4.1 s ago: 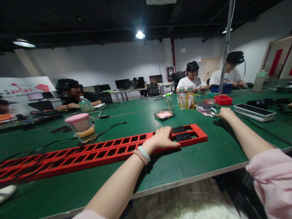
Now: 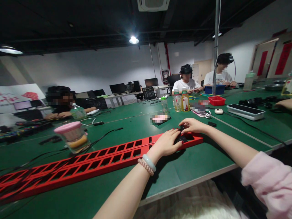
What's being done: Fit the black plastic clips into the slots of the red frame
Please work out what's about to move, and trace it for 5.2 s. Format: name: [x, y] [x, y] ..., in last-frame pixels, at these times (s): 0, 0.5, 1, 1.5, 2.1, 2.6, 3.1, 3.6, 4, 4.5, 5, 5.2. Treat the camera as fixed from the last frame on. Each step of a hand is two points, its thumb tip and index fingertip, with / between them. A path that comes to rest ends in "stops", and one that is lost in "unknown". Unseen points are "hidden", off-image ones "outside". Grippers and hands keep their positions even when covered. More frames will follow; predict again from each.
right hand: [183, 134]/[179, 127] [182, 133]/[177, 127] [181, 134]/[177, 127] [181, 134]/[177, 128] [182, 135]/[178, 128] [183, 135]/[178, 129] [183, 133]/[178, 132] [201, 122]/[204, 121] [209, 130]/[210, 125] [213, 127]/[208, 124] stops

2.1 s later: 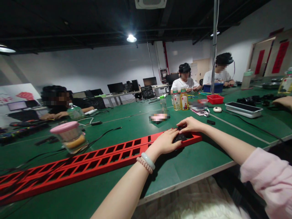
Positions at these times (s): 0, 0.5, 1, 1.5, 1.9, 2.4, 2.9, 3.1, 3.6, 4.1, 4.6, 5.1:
black plastic clip: [211, 122] [211, 122] [211, 122] [209, 122] [208, 122] [207, 122] [207, 121] [207, 121] [206, 122] [205, 121] [194, 126] [188, 135]
right hand: [181, 134]/[176, 127] [182, 134]/[177, 128] [182, 131]/[177, 131] [200, 121]/[203, 120] [208, 128]/[208, 124] [211, 126]/[206, 123] [211, 127]/[204, 122] [212, 127]/[205, 123] [208, 127]/[206, 125] [206, 126]/[205, 125] [197, 131]/[193, 126] [193, 141]/[188, 134]

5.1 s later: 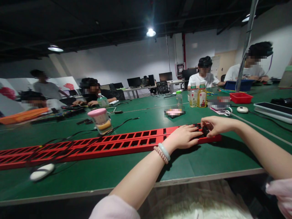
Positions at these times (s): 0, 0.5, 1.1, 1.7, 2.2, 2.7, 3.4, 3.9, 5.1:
left hand: [200, 141]/[204, 135] [199, 140]/[203, 133] [200, 140]/[202, 132] [200, 140]/[202, 133] [199, 140]/[202, 132] [200, 140]/[202, 132] [199, 140]/[204, 133] [200, 140]/[204, 134] [178, 124]/[177, 126]
right hand: [209, 137]/[204, 129] [207, 138]/[203, 129] [205, 137]/[201, 130] [205, 137]/[201, 131] [204, 138]/[200, 132] [205, 139]/[201, 131] [205, 139]/[201, 132] [205, 139]/[202, 132] [204, 117]/[213, 116]

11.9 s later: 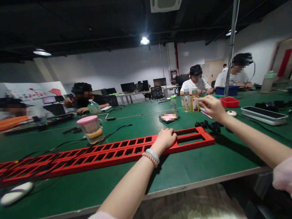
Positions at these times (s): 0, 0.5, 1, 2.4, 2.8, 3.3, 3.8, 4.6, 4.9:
black plastic clip: hidden hidden hidden [185, 123] [177, 129] stops
right hand: [199, 108]/[197, 107] [193, 122]/[192, 125] [198, 124]/[198, 124] [184, 127]/[182, 120] [177, 136]/[174, 128] stops

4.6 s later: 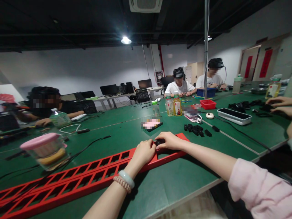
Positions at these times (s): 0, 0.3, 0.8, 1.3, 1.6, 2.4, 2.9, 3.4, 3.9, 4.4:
right hand: [157, 149]/[155, 141] [157, 149]/[155, 141] [158, 149]/[156, 142] [158, 149]/[155, 141] [157, 149]/[155, 141] [159, 149]/[157, 144] [160, 149]/[158, 146] stops

